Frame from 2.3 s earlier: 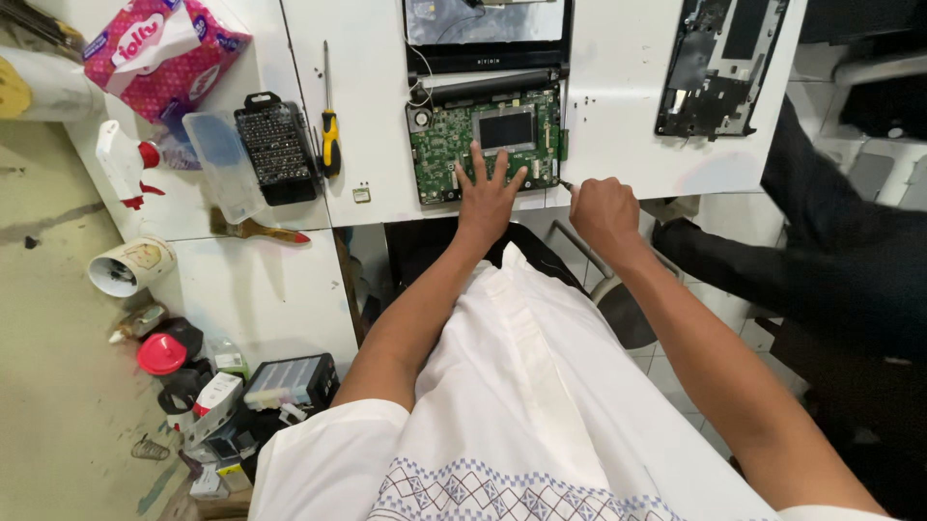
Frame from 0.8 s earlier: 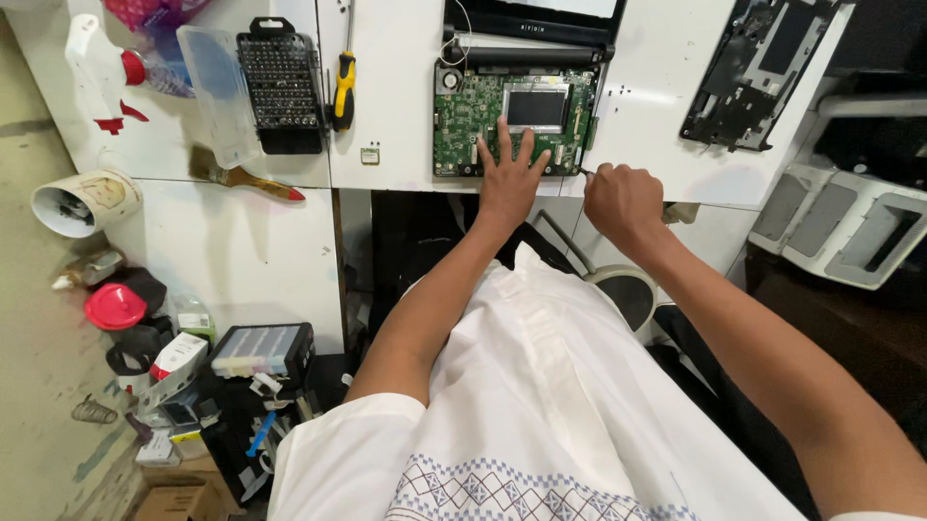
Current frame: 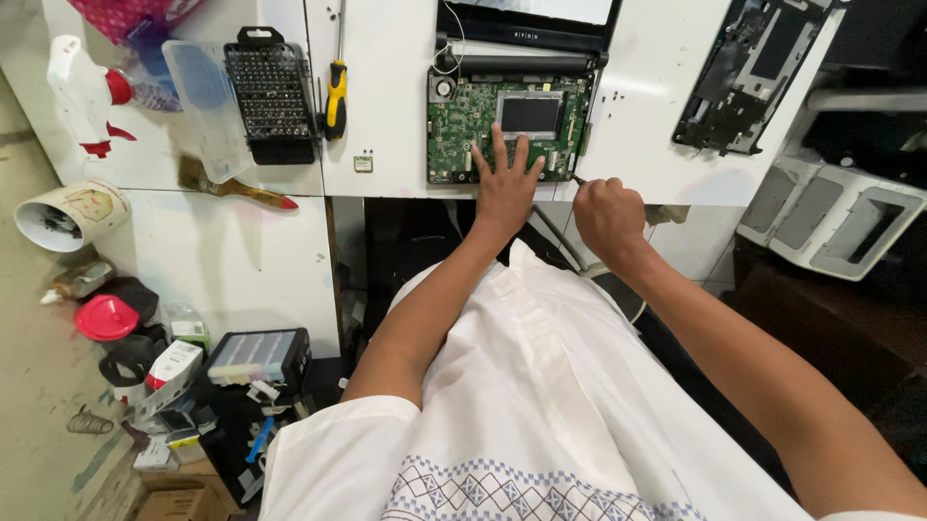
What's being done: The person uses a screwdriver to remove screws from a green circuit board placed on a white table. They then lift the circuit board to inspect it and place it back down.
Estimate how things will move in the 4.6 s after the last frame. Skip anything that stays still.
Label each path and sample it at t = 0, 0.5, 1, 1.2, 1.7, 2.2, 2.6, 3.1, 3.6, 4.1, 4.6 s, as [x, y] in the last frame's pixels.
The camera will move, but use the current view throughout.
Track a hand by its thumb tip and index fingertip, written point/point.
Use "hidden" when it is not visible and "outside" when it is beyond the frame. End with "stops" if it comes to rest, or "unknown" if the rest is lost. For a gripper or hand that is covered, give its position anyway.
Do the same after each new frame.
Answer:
black and silver precision screwdriver: [581, 181] [590, 187] [597, 201] [593, 195] [591, 189] [605, 236] [607, 241] [618, 241] [617, 237] [621, 235] [624, 205]
left hand: [526, 188]/[541, 160] [524, 187]/[541, 160] [520, 194]/[541, 160] [517, 194]/[540, 160] [521, 188]/[544, 149] [563, 183]/[558, 181] [579, 179]/[561, 179] [584, 165]/[568, 174] [583, 165]/[566, 171] [527, 181]/[544, 142] [517, 191]/[534, 139]
right hand: [591, 203]/[598, 210] [598, 198]/[609, 202] [603, 205]/[601, 203] [592, 203]/[595, 202] [606, 213]/[598, 207] [603, 245]/[607, 230] [606, 250]/[609, 236] [618, 248]/[621, 234] [616, 247]/[620, 233] [621, 244]/[624, 232] [614, 215]/[618, 212]

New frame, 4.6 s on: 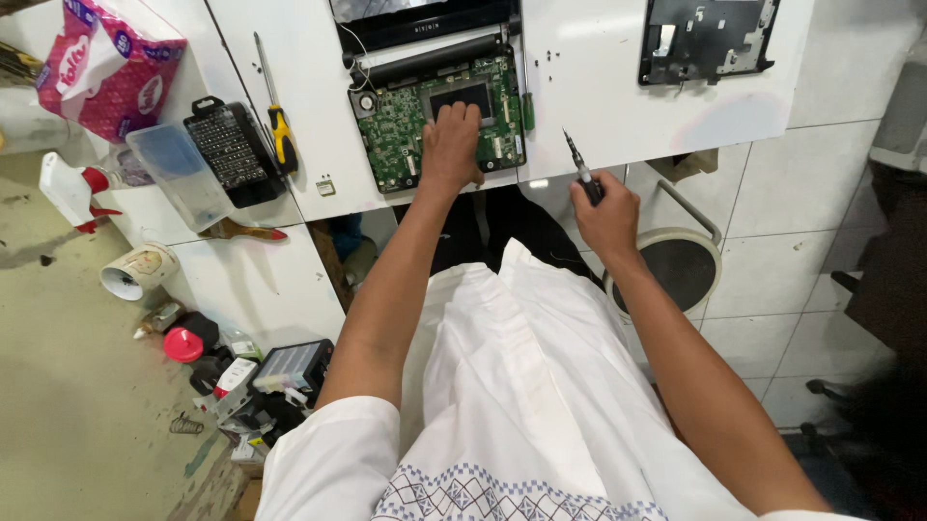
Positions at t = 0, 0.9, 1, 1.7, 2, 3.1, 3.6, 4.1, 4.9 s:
black and silver precision screwdriver: [584, 172] [538, 125] [539, 126] [536, 137] [539, 134] [539, 144] [530, 135] [534, 131] [526, 127]
right hand: [573, 186]/[580, 182] [526, 139]/[528, 144] [528, 138]/[527, 144] [523, 156]/[521, 152] [526, 153]/[525, 152] [526, 159]/[525, 157] [521, 156]/[520, 154] [523, 150]/[521, 150] [514, 146]/[517, 150]

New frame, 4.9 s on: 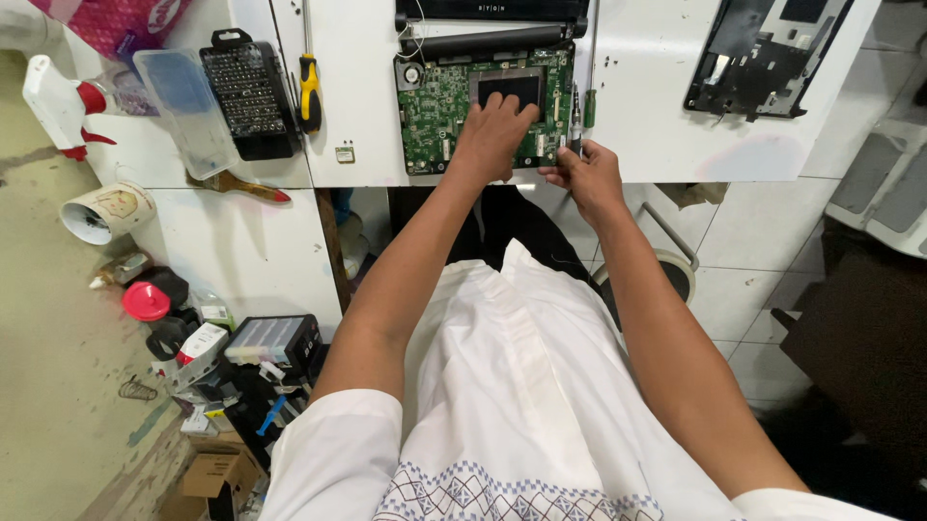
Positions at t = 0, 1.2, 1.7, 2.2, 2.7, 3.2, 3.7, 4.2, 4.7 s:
black and silver precision screwdriver: [575, 130] [572, 133] [577, 131] [585, 128] [585, 131] [572, 133] [426, 158] stops
left hand: [500, 166]/[531, 115] [532, 162]/[527, 166] [450, 173]/[426, 163] [421, 180]/[416, 169] [426, 174]/[420, 171] stops
right hand: [559, 147]/[561, 152] [560, 147]/[559, 145] [565, 149]/[560, 151] [566, 147]/[564, 146] [566, 147]/[566, 148] [564, 150]/[571, 144] [436, 173]/[444, 164] [431, 179]/[447, 174] [437, 174]/[454, 166]

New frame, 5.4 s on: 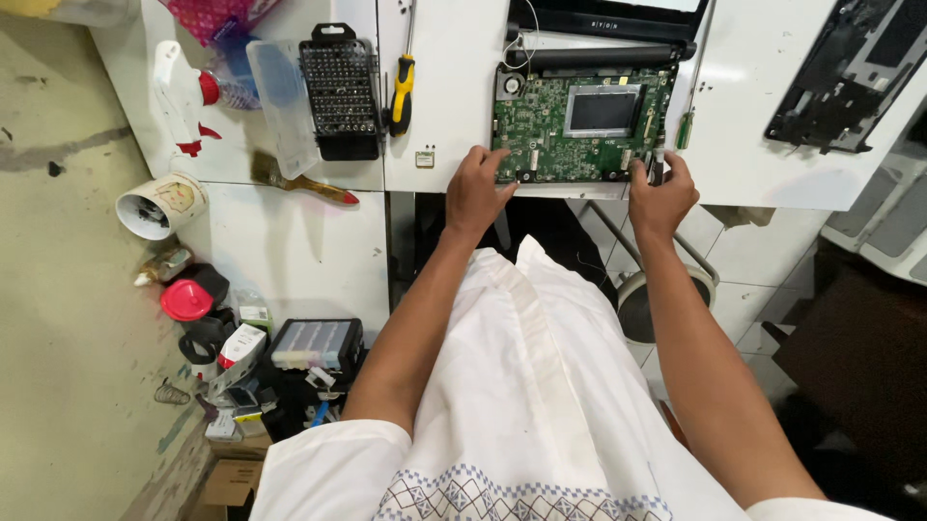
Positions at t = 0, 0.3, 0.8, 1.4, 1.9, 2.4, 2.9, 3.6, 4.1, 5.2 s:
black and silver precision screwdriver: [659, 153] [650, 162] [647, 165] [648, 165] [650, 166] [670, 179] [674, 185] [655, 165] [692, 111] [643, 76]
left hand: [512, 182]/[505, 154] [505, 178]/[496, 153] [514, 185]/[494, 154] [530, 187]/[517, 169] [531, 171]/[526, 175] [532, 167]/[524, 180] [541, 159]/[530, 171] [541, 157]/[528, 169] [584, 146]/[583, 111] [608, 129]/[634, 83]
right hand: [641, 162]/[665, 153] [635, 174]/[646, 176] [636, 179]/[643, 176] [640, 183]/[647, 179] [639, 178]/[645, 176] [657, 192]/[657, 190] [661, 195]/[661, 193] [642, 181]/[637, 181] [681, 123]/[686, 140] [661, 85]/[661, 72]

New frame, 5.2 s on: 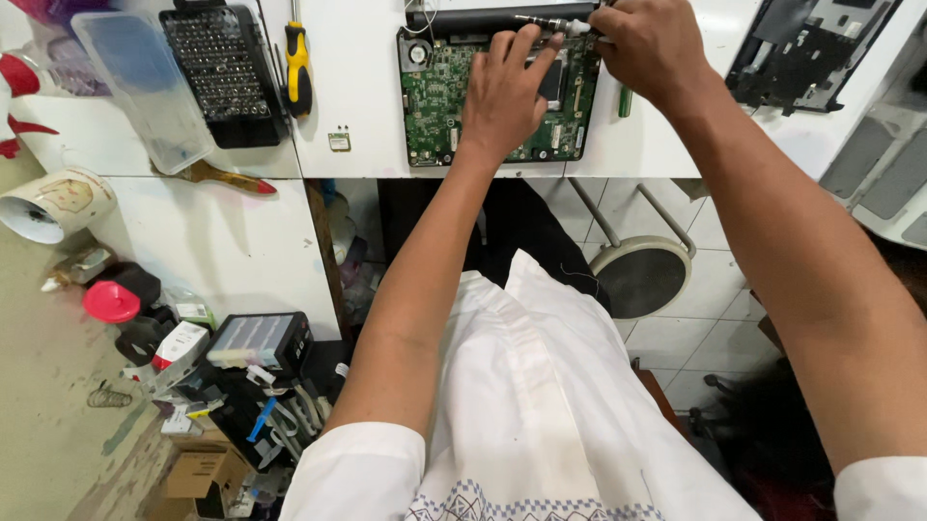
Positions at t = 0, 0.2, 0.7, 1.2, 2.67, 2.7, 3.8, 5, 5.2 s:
black and silver precision screwdriver: [575, 28] [576, 29] [586, 11] outside [572, 21] [572, 22] outside outside outside
left hand: [539, 93]/[558, 37] [531, 90]/[552, 42] [544, 92]/[554, 40] [553, 98]/[554, 35] [538, 80]/[552, 46] [538, 79]/[552, 47] [536, 86]/[553, 35] outside outside
right hand: [597, 38]/[594, 21] [597, 36]/[599, 19] [591, 33]/[609, 31] [583, 27]/[598, 38] [592, 36]/[613, 39] [593, 35]/[616, 39] outside outside/[624, 6] outside/[619, 3]

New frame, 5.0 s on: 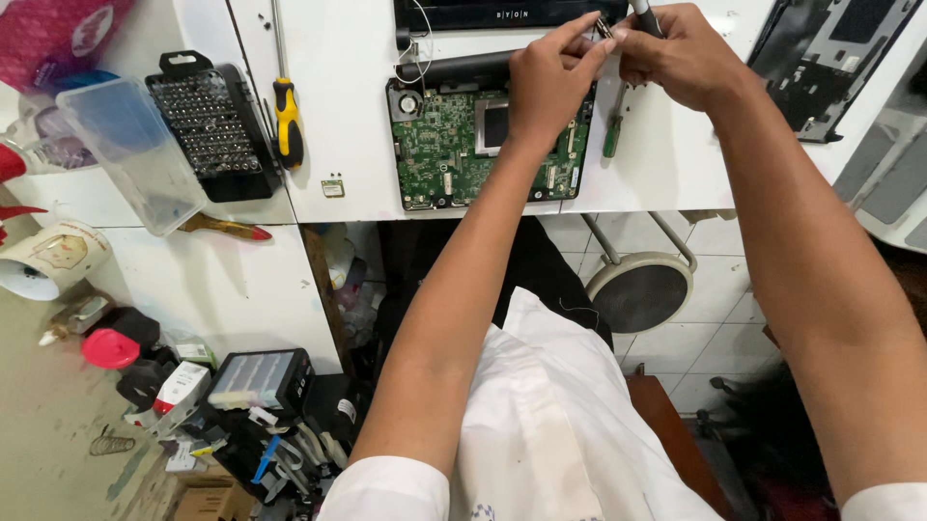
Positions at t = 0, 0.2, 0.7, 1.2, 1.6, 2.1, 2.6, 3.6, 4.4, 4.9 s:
black and silver precision screwdriver: [642, 10] [640, 10] [676, 7] [596, 110] [609, 104] [605, 114] [501, 91] [474, 50] [618, 154] [598, 167]
black laptop screen: [510, 12] [510, 10] outside stops
left hand: [613, 43]/[597, 13] [616, 40]/[592, 14] [511, 58]/[502, 25] [426, 159]/[392, 126] [432, 129]/[405, 102] [426, 92]/[429, 98] [424, 97]/[424, 91] [385, 71]/[392, 79] [446, 116]/[426, 82] [457, 105]/[449, 79]
right hand: [611, 33]/[619, 55] [608, 33]/[614, 52] [642, 13]/[630, 37] [567, 127]/[585, 130] [574, 132]/[584, 116] [572, 136]/[583, 129] [473, 110]/[480, 118] [445, 76]/[463, 95] [582, 167]/[590, 179] [592, 181]/[597, 197]

